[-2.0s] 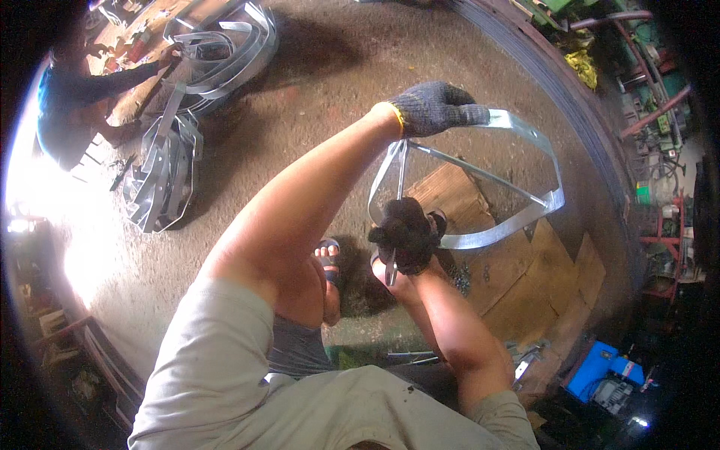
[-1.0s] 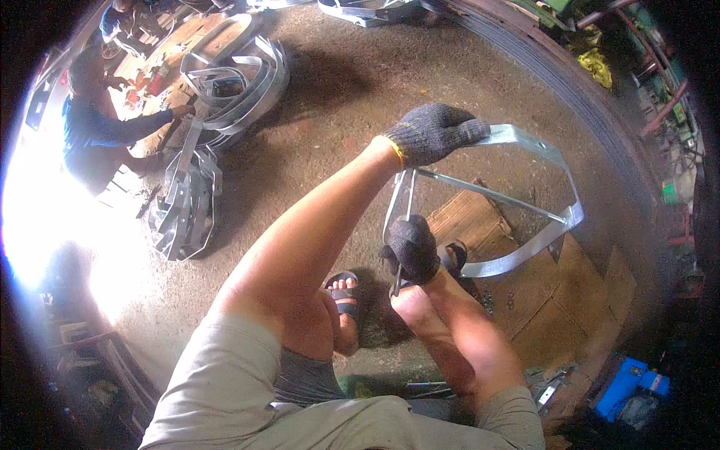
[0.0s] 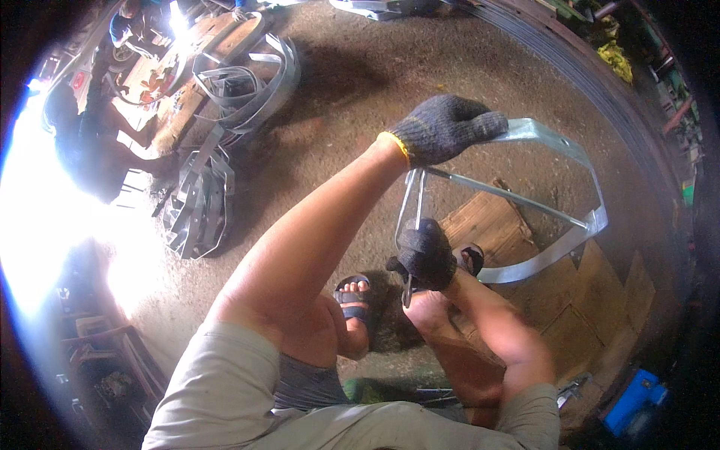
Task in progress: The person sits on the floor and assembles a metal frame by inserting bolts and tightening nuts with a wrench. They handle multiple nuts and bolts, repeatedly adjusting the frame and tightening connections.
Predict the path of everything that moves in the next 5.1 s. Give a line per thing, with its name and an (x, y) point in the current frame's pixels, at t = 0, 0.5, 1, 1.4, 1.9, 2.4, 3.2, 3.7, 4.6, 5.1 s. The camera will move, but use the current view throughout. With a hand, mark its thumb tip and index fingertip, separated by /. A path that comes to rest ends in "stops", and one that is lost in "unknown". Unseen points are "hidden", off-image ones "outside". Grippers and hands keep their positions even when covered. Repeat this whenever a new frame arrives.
silver open-end wrench: (415, 236) (412, 235) (429, 244) (482, 216) (423, 244) (416, 242) (616, 271) (621, 247) (589, 288) (630, 233)
left hand: (501, 126)/(488, 129) (498, 123)/(484, 126) (507, 129)/(493, 132) (500, 126)/(487, 130) (496, 120)/(484, 128) (499, 123)/(486, 131) (489, 147)/(473, 126) (489, 142)/(475, 122) (478, 140)/(466, 121) (495, 142)/(478, 126)
right hand: (396, 266)/(405, 260) (391, 264)/(403, 260) (397, 256)/(412, 251) (452, 210)/(456, 183) (396, 272)/(406, 264) (383, 260)/(405, 251) (633, 258)/(618, 278) (624, 226)/(615, 236) (591, 284)/(581, 285) (634, 207)/(622, 228)

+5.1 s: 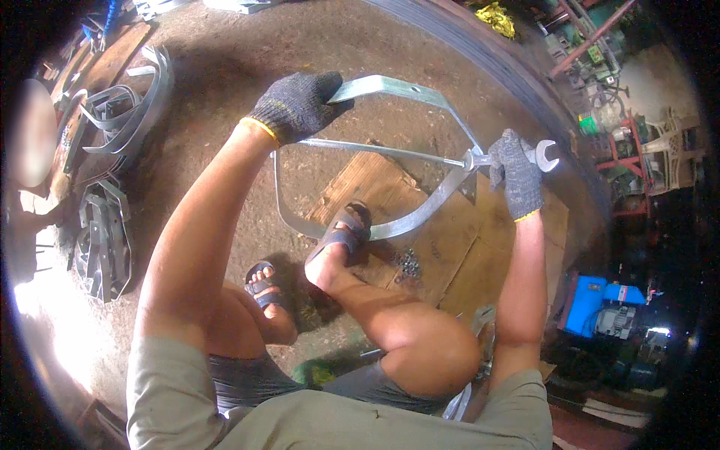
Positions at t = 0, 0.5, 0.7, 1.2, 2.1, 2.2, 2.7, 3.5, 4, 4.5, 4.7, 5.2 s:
galvanized metal strap frame with cross rod: (376, 155) (376, 154) (380, 153) (378, 154) (387, 169) (381, 175) (432, 234) (396, 222) (427, 224) (437, 225) (445, 234) (438, 220)
silver open-end wrench: (510, 159) (482, 208) (484, 211) (478, 210) (478, 227) (474, 236) (490, 297) (486, 265) (470, 300) (470, 300) hidden hidden
left hand: (351, 105)/(334, 94) (351, 99)/(336, 91) (356, 100)/(340, 88) (357, 98)/(342, 89) (369, 120)/(354, 108) (363, 131)/(348, 114) (436, 226)/(430, 199) (444, 244)/(426, 218) (472, 261)/(462, 254) (464, 200)/(441, 200) (471, 210)/(457, 211) (371, 241)/(350, 246)
right hand: (509, 136)/(500, 156) (475, 201)/(472, 202) (477, 206)/(471, 202) (476, 221)/(476, 213) (479, 248)/(483, 233) (473, 261)/(471, 249) (489, 304)/(492, 301) (484, 270)/(489, 266) (500, 223)/(488, 204) (499, 249)/(508, 246) (507, 261)/(517, 255) (496, 218)/(509, 204)

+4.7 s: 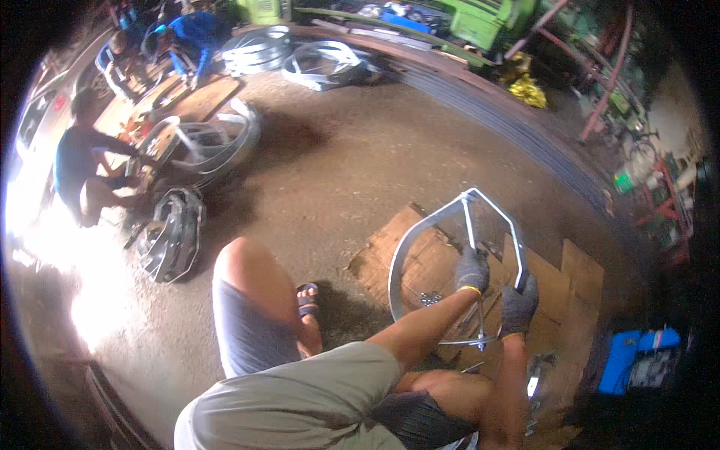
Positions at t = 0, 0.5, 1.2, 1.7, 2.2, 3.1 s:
galvanized metal strap frame with cross rod: (459, 270) (455, 261) (442, 254) (429, 259) (381, 230) (400, 101)
left hand: (482, 251)/(473, 255) (400, 279)/(383, 284) (389, 296)/(392, 299) (375, 284)/(374, 285) (336, 280)/(339, 281) (381, 178)/(370, 168)
right hand: (508, 287)/(518, 283) (498, 251)/(511, 240) (485, 240)/(505, 227) (491, 270)/(494, 269) (445, 245)/(448, 252) (431, 223)/(434, 208)

